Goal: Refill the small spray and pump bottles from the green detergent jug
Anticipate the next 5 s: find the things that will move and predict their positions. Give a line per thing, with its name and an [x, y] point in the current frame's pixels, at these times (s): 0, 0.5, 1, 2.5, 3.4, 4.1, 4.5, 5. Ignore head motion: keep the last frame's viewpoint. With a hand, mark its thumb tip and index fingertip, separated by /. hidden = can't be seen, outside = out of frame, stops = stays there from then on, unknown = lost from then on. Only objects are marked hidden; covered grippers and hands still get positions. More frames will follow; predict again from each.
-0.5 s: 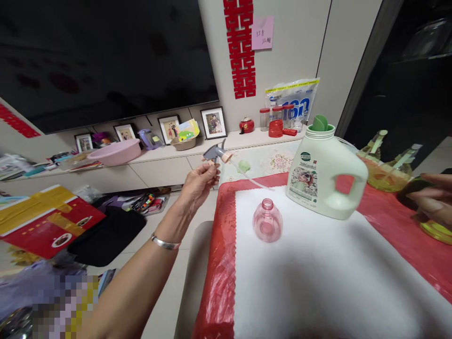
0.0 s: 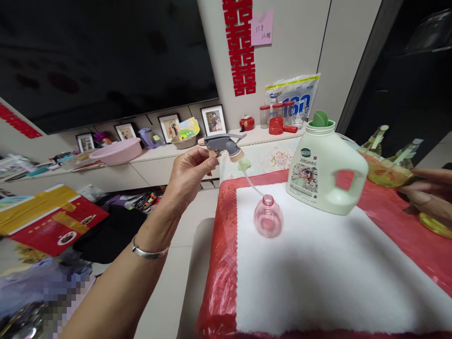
gray spray head with dip tube: [222, 144] [261, 160] [268, 181] [264, 186] stops
left hand: [223, 160]/[213, 161] [255, 173]/[244, 172] [257, 189]/[253, 190] [262, 198]/[263, 188] [271, 199]/[269, 197] [268, 200]/[268, 197] [269, 200]/[271, 197] [265, 199]/[266, 194]

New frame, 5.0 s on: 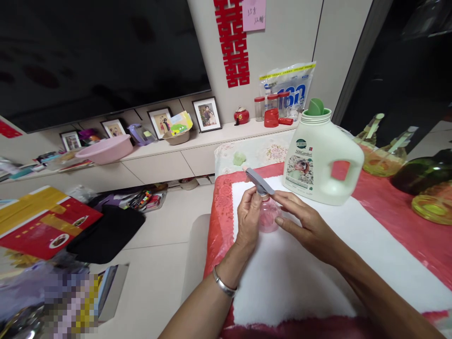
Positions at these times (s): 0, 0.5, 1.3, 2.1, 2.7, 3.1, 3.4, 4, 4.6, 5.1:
left hand: [260, 193]/[262, 188] [267, 194]/[269, 190] [269, 194]/[267, 191] [266, 194]/[265, 194] [263, 195]/[265, 189] [269, 193]/[267, 190] [269, 194]/[269, 190] [266, 194]/[269, 191] [277, 197]/[268, 189] [274, 194]/[273, 189]

